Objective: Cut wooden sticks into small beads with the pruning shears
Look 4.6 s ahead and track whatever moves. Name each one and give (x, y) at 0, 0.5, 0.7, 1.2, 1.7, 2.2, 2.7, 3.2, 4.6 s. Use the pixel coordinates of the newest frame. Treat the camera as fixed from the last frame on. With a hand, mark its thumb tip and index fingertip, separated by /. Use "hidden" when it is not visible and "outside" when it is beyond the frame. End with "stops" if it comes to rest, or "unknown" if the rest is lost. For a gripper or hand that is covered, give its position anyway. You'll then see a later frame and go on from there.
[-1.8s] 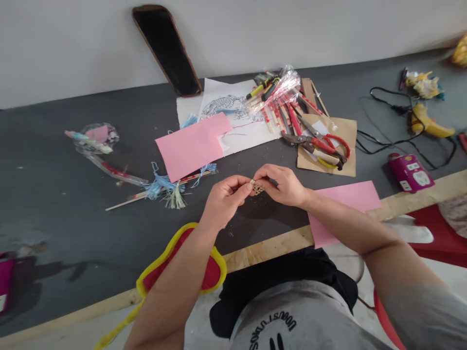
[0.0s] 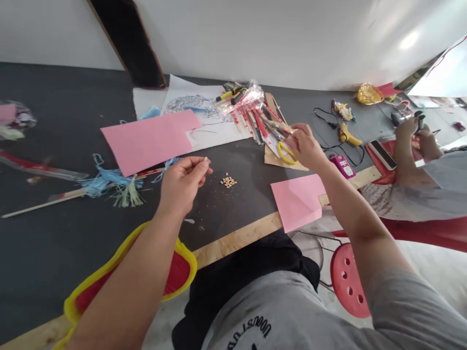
red-handled pruning shears: (285, 134) (244, 136) (235, 149) (237, 146) (234, 153) (229, 150) (222, 143) (236, 144) (232, 161)
short wooden stick piece: (208, 161) (201, 157) (195, 155) (203, 158) (234, 186) (237, 184) (223, 177) (220, 184) (195, 160)
left hand: (210, 162)/(209, 164) (202, 157)/(203, 160) (196, 155)/(200, 158) (203, 159)/(206, 163) (234, 185)/(238, 190) (236, 183)/(238, 185) (224, 178)/(228, 181) (219, 184)/(222, 188) (200, 159)/(202, 159)
right hand: (288, 139)/(287, 143) (239, 155)/(246, 153) (238, 163)/(237, 161) (239, 161)/(238, 159) (235, 171)/(237, 170) (229, 162)/(231, 169) (233, 168)/(225, 164) (249, 165)/(250, 165) (248, 175)/(234, 167)

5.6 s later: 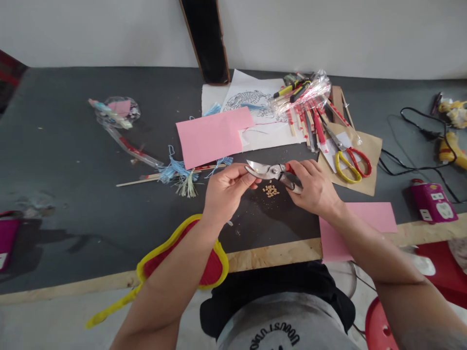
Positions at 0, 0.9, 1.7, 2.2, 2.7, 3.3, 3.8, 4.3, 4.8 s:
short wooden stick piece: (250, 171) (253, 181) (254, 173) (254, 173) (255, 177) (253, 172) (255, 174) stops
left hand: (257, 173)/(259, 174) (261, 183)/(259, 192) (261, 175)/(260, 178) (259, 174)/(263, 185) (256, 177)/(261, 188) (258, 173)/(260, 176) (255, 175)/(260, 182) (255, 176)/(260, 182) (255, 178)/(260, 187)
right hand: (286, 184)/(284, 167) (288, 186)/(280, 161) (291, 182)/(284, 158) (287, 183)/(284, 155) (285, 186)/(280, 162) (288, 183)/(282, 159) (289, 186)/(281, 159) (289, 184)/(287, 173) (288, 184)/(283, 160)

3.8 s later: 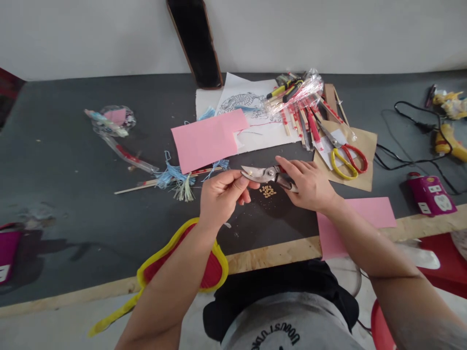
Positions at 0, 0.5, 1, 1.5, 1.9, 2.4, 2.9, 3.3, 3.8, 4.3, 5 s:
left hand: (249, 176)/(255, 183) (249, 177)/(255, 183) (249, 179)/(255, 188) (252, 183)/(255, 194) (250, 180)/(252, 192) (255, 174)/(253, 175) (254, 176)/(256, 177) (252, 177)/(255, 184) (250, 176)/(257, 177) (253, 178)/(260, 186) (254, 175)/(250, 176)
right hand: (285, 185)/(276, 159) (285, 183)/(283, 172) (284, 184)/(279, 160) (283, 185)/(278, 161) (285, 186)/(279, 173) (283, 182)/(280, 159) (284, 182)/(279, 156) (284, 183)/(279, 158) (285, 183)/(280, 172) (284, 185)/(278, 159) (281, 181)/(281, 180)

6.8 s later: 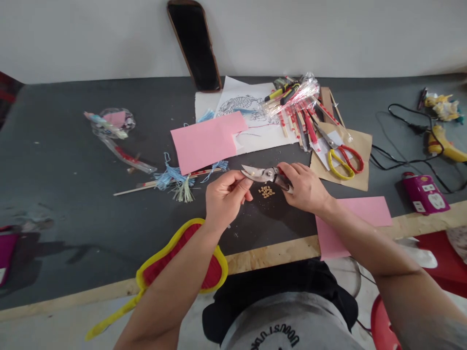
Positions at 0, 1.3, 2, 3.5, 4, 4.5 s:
right hand: (285, 186)/(276, 170) (284, 185)/(278, 181) (284, 186)/(272, 167) (286, 186)/(277, 181) (275, 186)/(279, 189) (278, 188)/(279, 190)

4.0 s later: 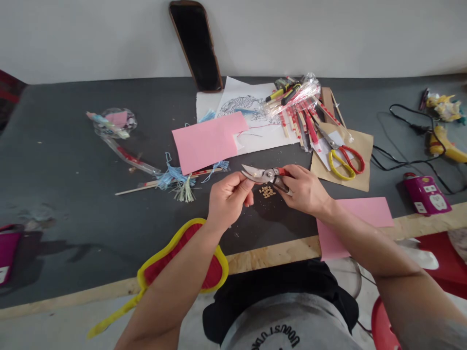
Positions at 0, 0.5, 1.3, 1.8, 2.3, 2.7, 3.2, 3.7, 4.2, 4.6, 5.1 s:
right hand: (276, 186)/(280, 189) (279, 188)/(280, 190) (275, 186)/(275, 165) (282, 183)/(275, 166) (280, 185)/(273, 168) (281, 182)/(279, 180) (284, 184)/(278, 176) (282, 187)/(272, 165) (283, 186)/(273, 167) (281, 186)/(272, 159) (280, 185)/(272, 158)

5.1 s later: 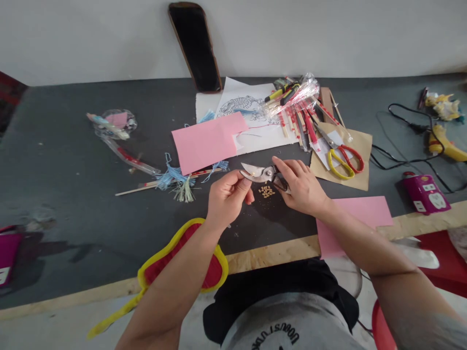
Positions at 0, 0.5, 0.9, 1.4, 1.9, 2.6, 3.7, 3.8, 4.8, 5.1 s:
right hand: (279, 185)/(271, 158) (282, 185)/(272, 167) (277, 181)/(275, 170) (282, 183)/(274, 176) (278, 181)/(277, 176) (278, 182)/(277, 174) (279, 182)/(272, 158) (278, 183)/(271, 156) (283, 187)/(274, 165) (280, 187)/(273, 166)

